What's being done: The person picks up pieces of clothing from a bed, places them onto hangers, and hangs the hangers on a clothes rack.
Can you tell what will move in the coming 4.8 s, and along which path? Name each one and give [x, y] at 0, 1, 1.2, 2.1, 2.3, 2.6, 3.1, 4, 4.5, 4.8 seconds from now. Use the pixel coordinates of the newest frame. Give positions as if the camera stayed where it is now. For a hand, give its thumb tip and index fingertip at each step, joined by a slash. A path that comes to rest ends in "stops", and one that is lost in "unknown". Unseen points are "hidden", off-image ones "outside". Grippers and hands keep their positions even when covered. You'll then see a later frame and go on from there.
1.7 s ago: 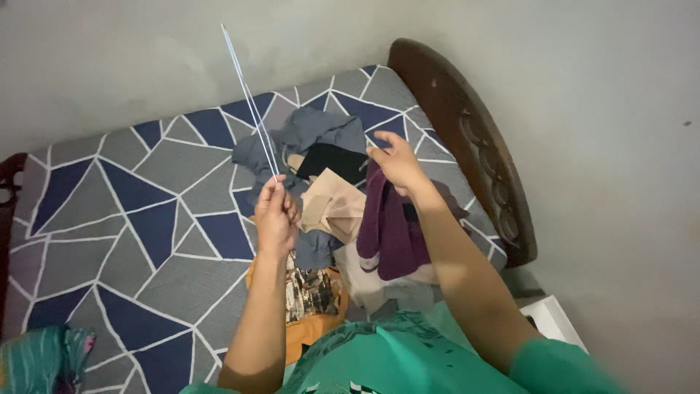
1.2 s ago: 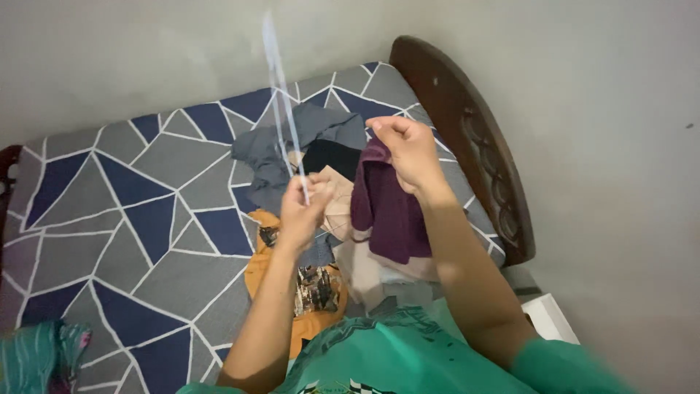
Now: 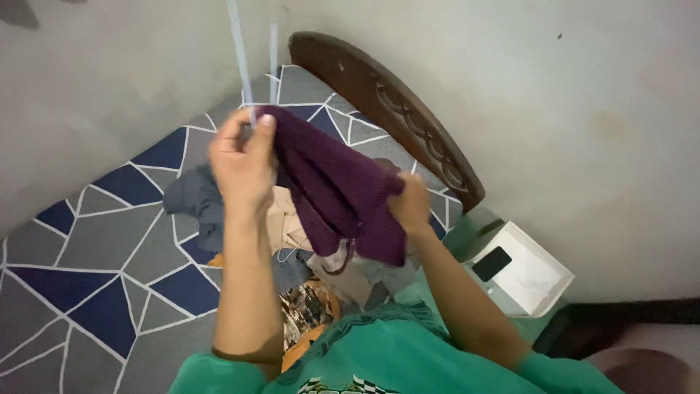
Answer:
purple towel: [339, 188] [283, 175] [289, 176] [463, 262] [491, 297] [533, 343] outside outside outside outside
pale blue wire hanger: [254, 60] [10, 134] [43, 112] [256, 87] [272, 129] [294, 161] [361, 121] outside [656, 256] [697, 261]
left hand: [268, 119]/[267, 117] [38, 127]/[50, 136] [72, 110]/[84, 120] [284, 119]/[289, 114] [293, 133]/[294, 131] [306, 155]/[309, 147] [406, 143]/[402, 166] [624, 387]/[663, 360] [632, 374]/[625, 349] outside/[660, 376]
right hand: [393, 193]/[394, 183] [489, 133]/[504, 134] [522, 159]/[525, 156] outside outside outside outside outside/[669, 393] outside outside

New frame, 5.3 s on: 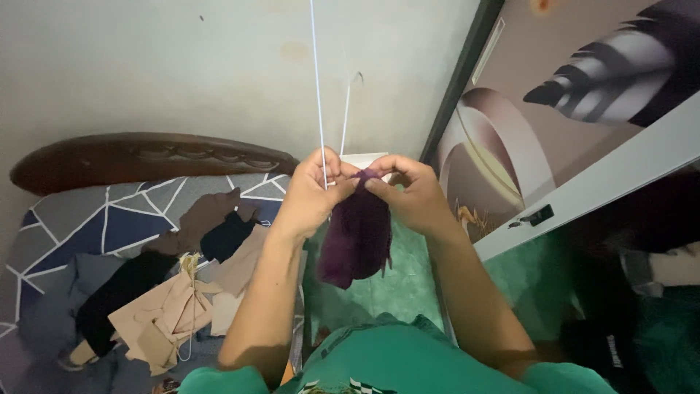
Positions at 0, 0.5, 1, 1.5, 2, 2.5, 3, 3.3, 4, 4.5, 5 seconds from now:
purple towel: [357, 232] [378, 220] [393, 207] [352, 184] [371, 205] [407, 211] [416, 204] [405, 214] [400, 213] [408, 212] [409, 206]
pale blue wire hanger: [330, 104] [308, 142] [299, 126] [260, 98] [265, 100] [349, 146] [332, 166] [343, 178] [228, 169] [263, 181] [355, 183]
left hand: [357, 182]/[338, 173] [348, 231]/[331, 215] [293, 217]/[289, 206] [250, 170]/[241, 157] [257, 186]/[252, 177] [302, 217]/[308, 216] [327, 216]/[342, 213] [337, 220]/[341, 204] [264, 178]/[265, 170] [277, 190]/[271, 171] [329, 204]/[324, 195]
right hand: [371, 184]/[368, 172] [404, 149]/[407, 141] [460, 122]/[467, 116] [476, 130]/[475, 128] [466, 123]/[473, 122] [470, 117]/[477, 114] [467, 118]/[470, 112] [441, 130]/[439, 125] [437, 136]/[435, 131] [448, 131]/[446, 127] [452, 112]/[450, 108]

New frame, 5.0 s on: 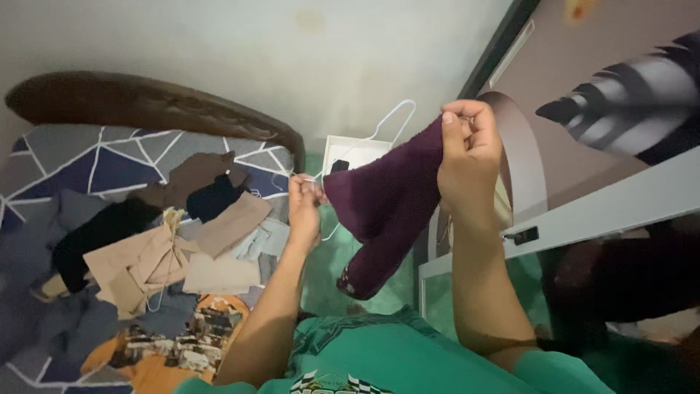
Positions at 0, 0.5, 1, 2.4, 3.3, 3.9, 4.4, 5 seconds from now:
purple towel: [385, 206] [360, 162] [316, 146] [311, 118] [387, 145] [417, 148] [418, 173] [413, 168]
pale blue wire hanger: [345, 170] [314, 155] [266, 117] [245, 43] [331, 109] [392, 131] [384, 150] [407, 158]
left hand: [315, 187]/[310, 177] [326, 179]/[315, 160] [286, 134]/[285, 130] [245, 60]/[244, 61] [307, 105]/[317, 104] [364, 134]/[374, 130] [350, 154]/[365, 156] [364, 174]/[377, 164]
right hand: [448, 115]/[446, 111] [402, 81]/[401, 76] [358, 62]/[356, 59] [359, 129]/[384, 107] [424, 104]/[423, 91] [461, 120]/[455, 103] [454, 129]/[459, 123] [454, 125]/[469, 131]

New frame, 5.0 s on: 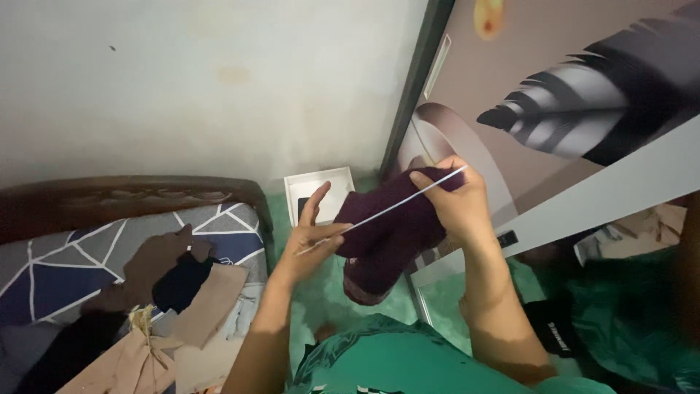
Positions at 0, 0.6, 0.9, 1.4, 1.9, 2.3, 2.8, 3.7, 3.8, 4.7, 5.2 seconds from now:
purple towel: [388, 228] [390, 232] [390, 239] [382, 245] [380, 244] [391, 244] [368, 252] [355, 203] [355, 199] [348, 213] [340, 190]
pale blue wire hanger: [377, 216] [368, 219] [381, 228] [384, 264] [376, 260] [382, 260] [388, 273] [372, 204] [372, 199] [377, 215] [380, 215]
left hand: [339, 240]/[349, 226] [318, 231]/[337, 199] [356, 243]/[355, 162] [394, 235]/[384, 209] [397, 239]/[386, 206] [397, 235]/[393, 219] [395, 216]/[394, 206] [353, 145]/[351, 132] [354, 138]/[352, 129] [334, 147]/[334, 140] [303, 116]/[303, 103]
right hand: [414, 175]/[430, 178] [411, 185]/[428, 179] [409, 196]/[431, 190] [403, 198]/[421, 194] [395, 208]/[411, 193] [400, 204]/[414, 193] [397, 183]/[405, 181] [390, 241]/[370, 249] [376, 245]/[364, 251] [382, 232]/[376, 238] [391, 231]/[385, 239]

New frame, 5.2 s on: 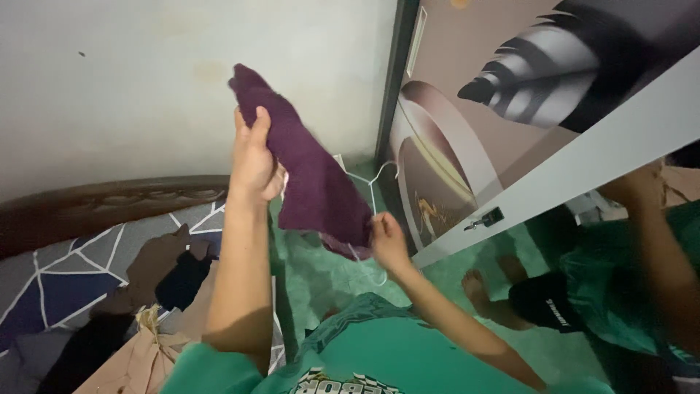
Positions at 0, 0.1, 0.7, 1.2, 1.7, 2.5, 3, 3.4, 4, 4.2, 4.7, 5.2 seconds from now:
purple towel: [308, 181] [309, 181] [281, 180] [334, 163] [337, 187] [312, 208] [329, 216] [337, 204] [329, 208] [322, 215] [340, 204] [354, 192]
pale blue wire hanger: [363, 202] [364, 192] [356, 161] [346, 129] [370, 124] [329, 146] [303, 168] [303, 159] [322, 150] [334, 159] [361, 157] [382, 144]
left hand: [260, 108]/[261, 94] [253, 108]/[252, 95] [199, 169]/[197, 147] [254, 175]/[236, 167] [351, 119]/[360, 82] [297, 146]/[302, 140] [276, 175]/[279, 170] [272, 171]/[278, 166] [292, 155]/[296, 147] [306, 158]/[312, 151] [250, 158]/[239, 160] [301, 168]/[291, 157]
right hand: [375, 217]/[370, 226] [382, 209]/[378, 217] [386, 185]/[383, 186] [398, 170]/[396, 163] [434, 163]/[436, 151] [379, 177]/[376, 179] [386, 165]/[379, 159] [405, 184]/[408, 178] [426, 145]/[450, 135] [401, 172]/[398, 150] [400, 171]/[407, 182] [420, 154]/[428, 173]

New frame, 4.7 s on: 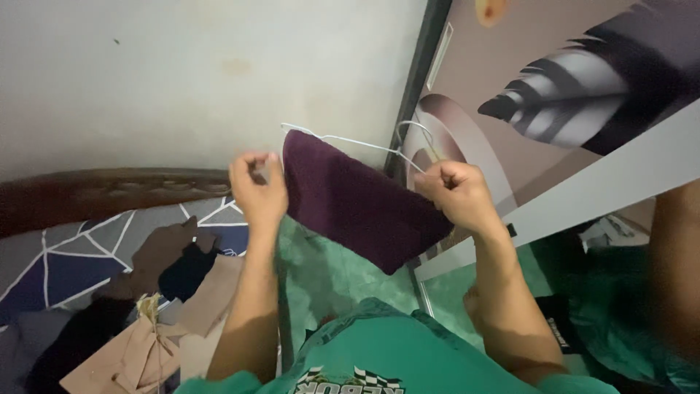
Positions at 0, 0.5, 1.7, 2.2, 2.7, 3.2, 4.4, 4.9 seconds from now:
purple towel: [359, 206] [373, 196] [350, 233] [325, 234] [392, 318] outside outside outside
pale blue wire hanger: [383, 162] [406, 151] [359, 186] [353, 196] [448, 314] outside outside outside
left hand: [275, 154]/[264, 154] [322, 168]/[313, 157] [280, 235]/[281, 220] [294, 203]/[298, 196] [381, 267]/[384, 264] outside outside outside
right hand: [421, 178]/[427, 190] [443, 164]/[449, 182] [412, 191]/[414, 192] [394, 211]/[398, 210] [480, 352]/[488, 354] outside outside outside

